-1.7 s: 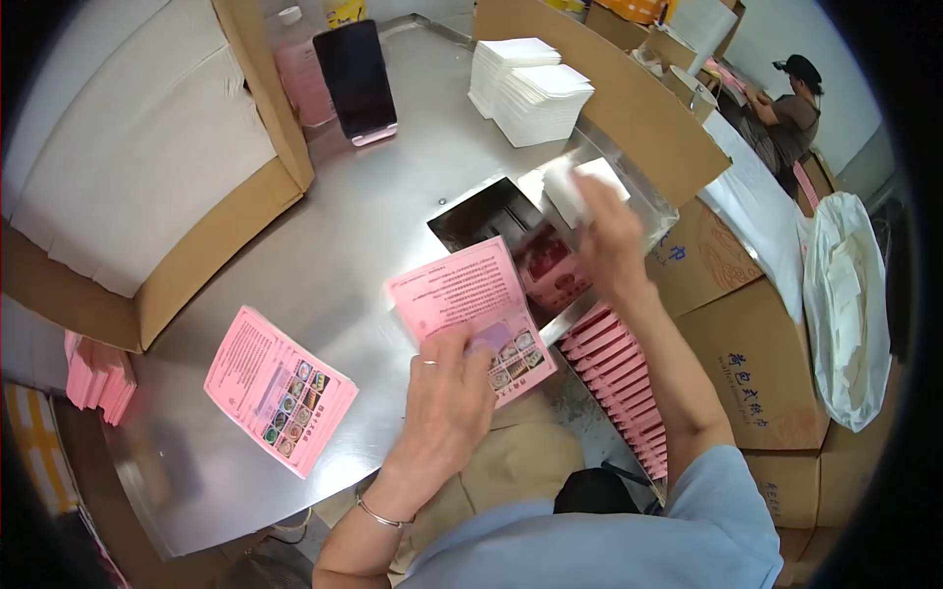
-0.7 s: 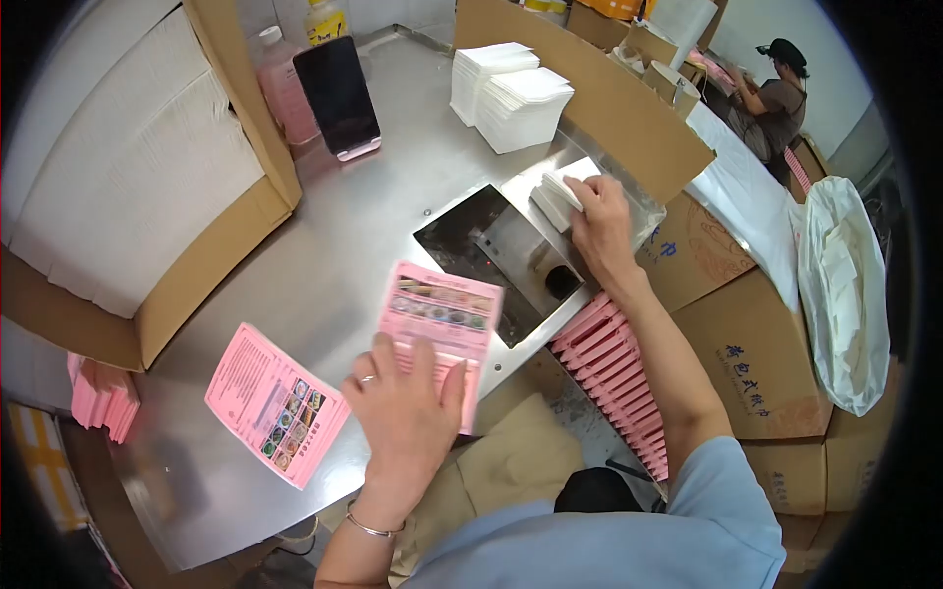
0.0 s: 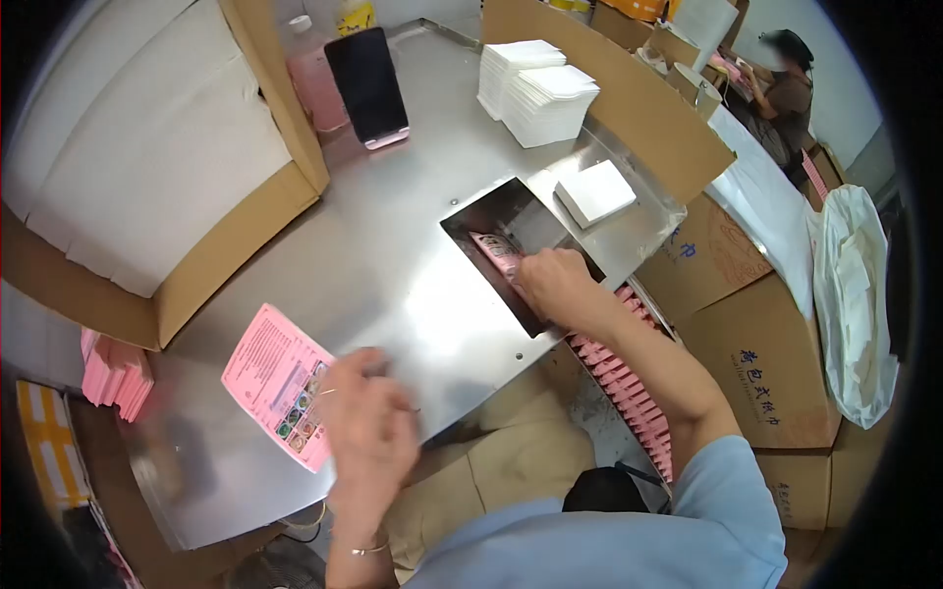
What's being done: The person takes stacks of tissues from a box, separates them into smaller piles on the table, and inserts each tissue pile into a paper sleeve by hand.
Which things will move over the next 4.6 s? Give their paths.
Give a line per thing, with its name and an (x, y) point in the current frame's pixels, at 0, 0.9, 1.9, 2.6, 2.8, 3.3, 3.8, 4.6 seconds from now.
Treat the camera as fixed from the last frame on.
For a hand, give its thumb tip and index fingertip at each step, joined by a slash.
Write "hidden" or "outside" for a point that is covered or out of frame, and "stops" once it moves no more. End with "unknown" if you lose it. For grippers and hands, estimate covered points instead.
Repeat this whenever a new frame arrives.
pink paper sleeve: (284, 386) (442, 310) (437, 322) (411, 336) (433, 366) (475, 281) hidden hidden
pink paper sleeve: hidden (278, 384) (278, 384) (278, 384) (278, 384) (278, 384) (270, 388) (282, 363)
short white tissue stack: (595, 193) (595, 193) (550, 77) hidden hidden hidden hidden hidden
left hand: (389, 409)/(390, 373) (477, 379)/(433, 308) (460, 352)/(424, 325) (464, 347)/(447, 319) (488, 371)/(469, 326) (381, 365)/(332, 323) (278, 409)/(260, 391) (291, 377)/(272, 371)
right hand: (521, 276)/(525, 274) (457, 348)/(448, 322) (553, 91)/(548, 81) (549, 87)/(553, 84) (531, 160)/(524, 136) (491, 240)/(483, 227) (535, 55)/(532, 40) (546, 79)/(540, 84)

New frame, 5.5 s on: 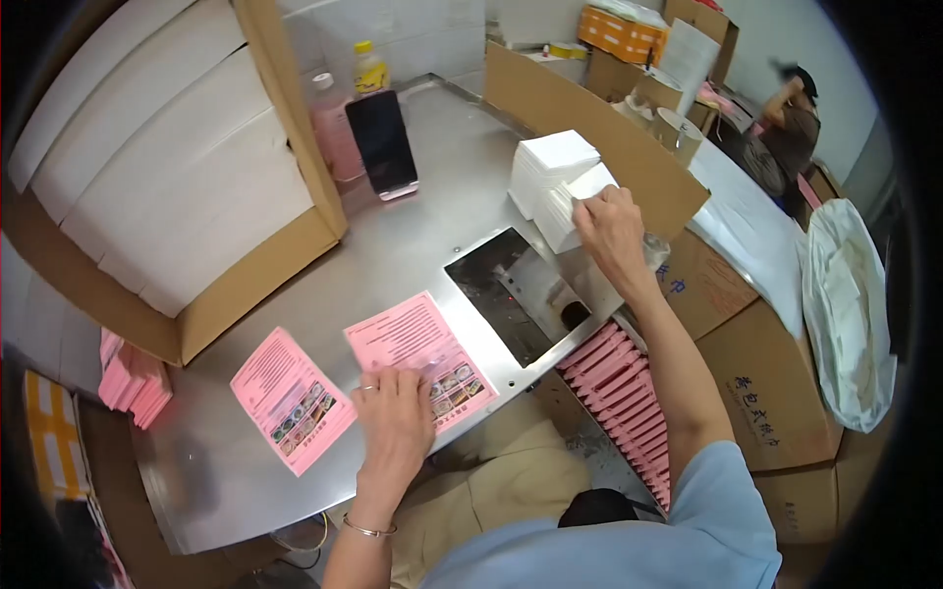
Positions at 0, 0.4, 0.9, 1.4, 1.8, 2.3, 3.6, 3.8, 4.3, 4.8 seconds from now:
pink paper sleeve: (420, 361) (423, 362) (437, 364) (433, 339) (435, 358) (479, 368) (478, 368) (452, 349) (526, 279) hidden
pink paper sleeve: (292, 401) (292, 401) (292, 401) (292, 401) (292, 401) (292, 401) (292, 401) (292, 401) (296, 390) (436, 362)
small bundle of white tissues: hidden (576, 193) (581, 188) (449, 323) hidden hidden hidden hidden hidden hidden
small bundle of white tissues: hidden hidden hidden hidden hidden (569, 199) (510, 259) (466, 363) hidden hidden
left hand: (426, 386)/(417, 382) (429, 386)/(422, 380) (439, 390)/(438, 381) (466, 389)/(421, 331) (458, 389)/(424, 351) (470, 403)/(461, 362) (476, 414)/(465, 366) (468, 409)/(451, 341) (293, 417)/(283, 401) (447, 394)/(444, 379)
right hand: (577, 206)/(584, 211) (572, 214)/(581, 214) (586, 210)/(585, 190) (446, 383)/(432, 369) (566, 217)/(573, 211) (561, 214)/(575, 212) (530, 287)/(513, 259) (454, 391)/(447, 367) (537, 239)/(548, 223) (567, 210)/(571, 214)

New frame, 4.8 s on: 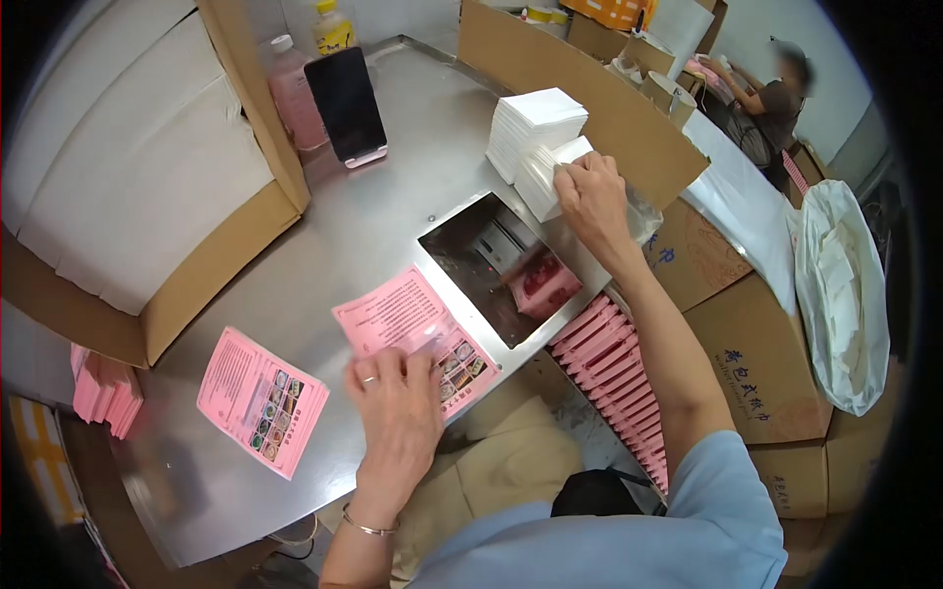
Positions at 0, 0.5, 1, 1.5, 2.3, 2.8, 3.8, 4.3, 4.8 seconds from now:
pink paper sleeve: (415, 345) (426, 334) (410, 335) (452, 346) (508, 246) hidden hidden hidden hidden
pink paper sleeve: (262, 401) (262, 401) (262, 401) (262, 401) (262, 394) (450, 329) (441, 344) (481, 272) (534, 275)
pink paper sleeve: hidden hidden hidden hidden hidden (258, 399) (258, 399) (258, 399) (375, 346)
small bundle of white tissues: (560, 161) (436, 396) (405, 344) hidden hidden hidden hidden hidden hidden
small bundle of white tissues: hidden hidden (559, 168) (457, 306) hidden hidden hidden hidden hidden
small bundle of white tissues: hidden hidden hidden hidden (563, 169) (447, 401) hidden hidden hidden
left hand: (429, 382)/(426, 366) (430, 403)/(402, 344) (443, 367)/(403, 328) (451, 395)/(428, 338) (269, 430)/(258, 415) (454, 405)/(428, 339) (460, 400)/(419, 339) (354, 419)/(348, 386) (398, 393)/(389, 359)
right hand: (557, 174)/(560, 178) (460, 431)/(443, 412) (552, 188)/(562, 168) (499, 319)/(472, 291) (544, 186)/(556, 174) (460, 405)/(432, 389) (477, 375)/(445, 355) (500, 293)/(506, 289) (569, 204)/(562, 189)

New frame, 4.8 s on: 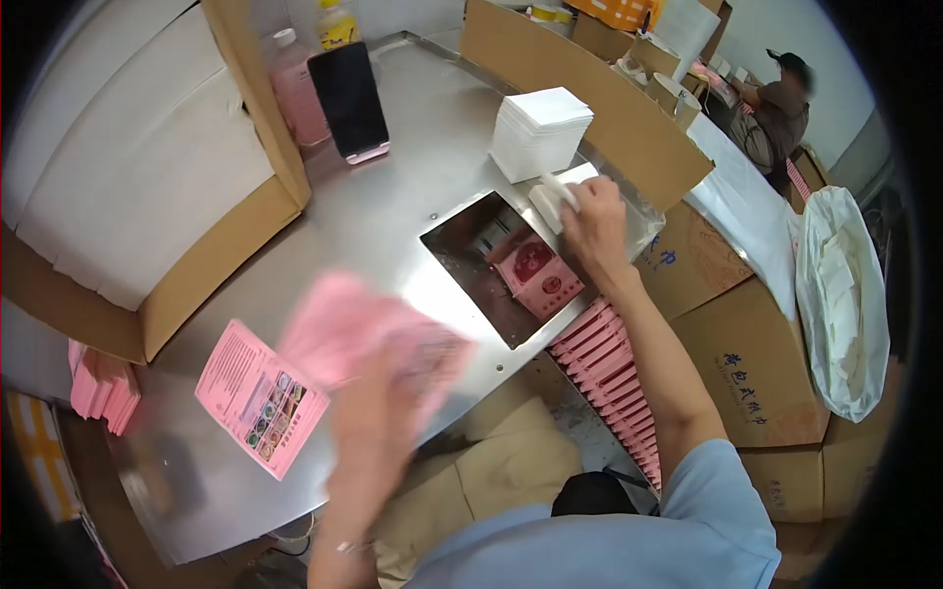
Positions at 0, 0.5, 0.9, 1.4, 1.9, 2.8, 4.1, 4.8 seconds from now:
pink paper sleeve: (376, 346) (426, 318) (415, 337) (444, 335) (498, 255) hidden hidden hidden
pink paper sleeve: (261, 398) (261, 398) (261, 398) (261, 398) (262, 389) (428, 341) (459, 348) (436, 302)
small bundle of white tissues: (564, 190) (438, 298) hidden hidden hidden hidden hidden hidden
small bundle of white tissues: hidden hidden (566, 197) (451, 381) hidden hidden hidden hidden
small bundle of white tissues: hidden hidden hidden hidden hidden (568, 195) (577, 191) (446, 370)
left hand: (398, 393)/(390, 359) (468, 371)/(425, 306) (462, 364)/(417, 321) (442, 395)/(411, 324) (306, 413)/(290, 395) (436, 371)/(429, 357) (466, 381)/(459, 373) (468, 379)/(421, 311)
right hand: (572, 204)/(565, 190) (453, 349)/(446, 330) (555, 213)/(563, 217) (467, 420)/(442, 408) (519, 255)/(526, 244) (564, 214)/(573, 212) (570, 209)/(579, 214) (434, 337)/(434, 322)

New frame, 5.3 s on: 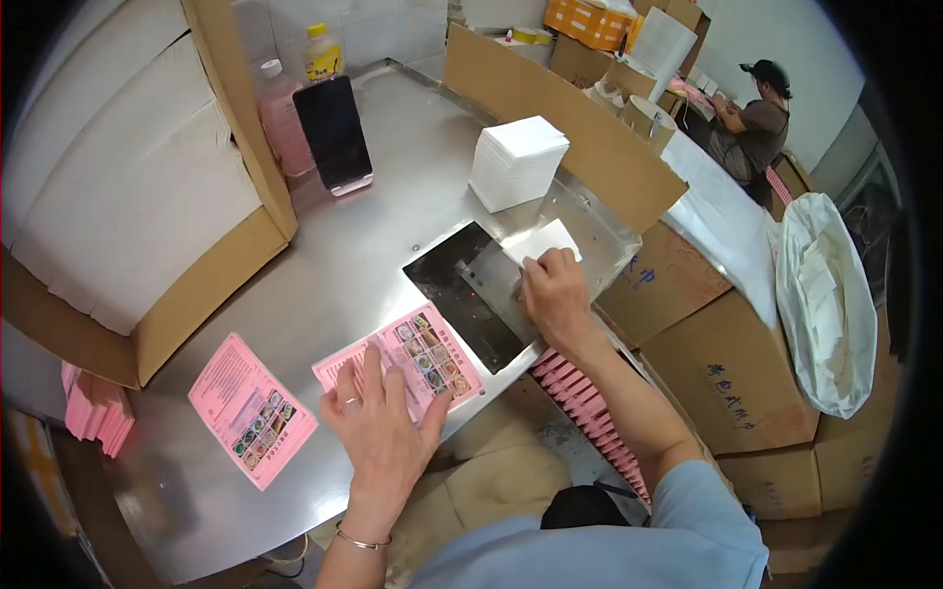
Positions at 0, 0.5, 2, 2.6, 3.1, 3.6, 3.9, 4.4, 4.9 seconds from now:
pink paper sleeve: (399, 370) (420, 375) (486, 267) hidden hidden hidden hidden hidden hidden
pink paper sleeve: (252, 409) (252, 409) (248, 394) (398, 370) (408, 368) (410, 369) (411, 369) (425, 374) (387, 357)
tall white tissue stack: (541, 246) (512, 128) hidden hidden hidden hidden hidden hidden hidden
tall white tissue stack: (517, 163) (517, 163) (492, 165) (536, 221) stops
small bundle of white tissues: hidden hidden hidden (546, 185) (549, 188) (548, 188) (552, 186) (558, 187) (404, 343)
left hand: (437, 394)/(397, 358) (439, 394)/(407, 368) (247, 437)/(237, 417) (411, 406)/(412, 387) (415, 399)/(411, 391) (415, 398)/(411, 391) (417, 400)/(413, 391) (422, 405)/(421, 394) (425, 401)/(375, 343)
right hand: (522, 277)/(531, 266) (505, 151)/(512, 147) (491, 176)/(509, 141) (537, 203)/(545, 205) (546, 206)/(549, 214) (545, 212)/(557, 216) (556, 203)/(557, 210) (560, 214)/(559, 190) (405, 406)/(393, 392)

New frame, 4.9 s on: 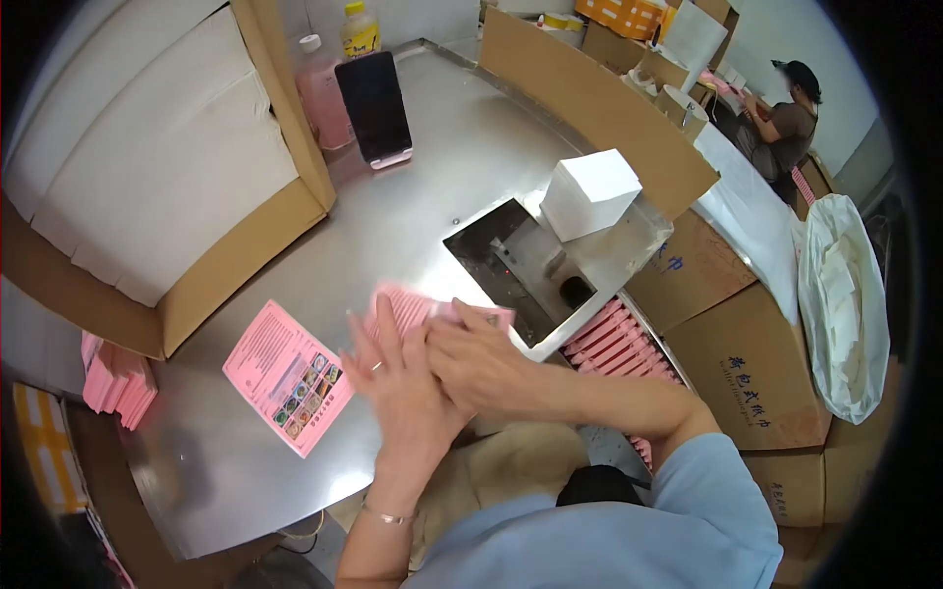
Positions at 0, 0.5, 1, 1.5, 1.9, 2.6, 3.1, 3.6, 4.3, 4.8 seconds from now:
pink paper sleeve: (427, 327) (466, 344) (502, 355) (443, 322) (495, 280) (561, 285) hidden hidden hidden hidden
pink paper sleeve: (289, 377) (289, 377) (289, 377) (289, 377) (289, 377) (473, 343) (436, 348) (455, 343) (500, 263) (546, 268)
pink paper sleeve: hidden hidden hidden hidden hidden (287, 382) (287, 382) (287, 382) (287, 382) (321, 365)
small bundle of white tissues: hidden (587, 178) (455, 257) (452, 344) hidden hidden hidden hidden hidden hidden
small bundle of white tissues: hidden hidden hidden hidden hidden (569, 202) (441, 333) hidden hidden hidden
left hand: (462, 372)/(418, 311) (471, 381)/(440, 346) (501, 392)/(477, 318) (457, 378)/(431, 323) (445, 404)/(441, 374) (481, 390)/(479, 361) (458, 376)/(429, 321) (477, 379)/(442, 346) (396, 397)/(394, 375) (316, 395)/(313, 371)
right hand: (441, 378)/(431, 363) (588, 194)/(586, 185) (470, 293)/(449, 260) (464, 377)/(438, 357) (514, 287)/(521, 283) (581, 222)/(573, 186) (506, 318)/(498, 300) (586, 204)/(584, 197) (514, 286)/(518, 281) (578, 203)/(584, 204)

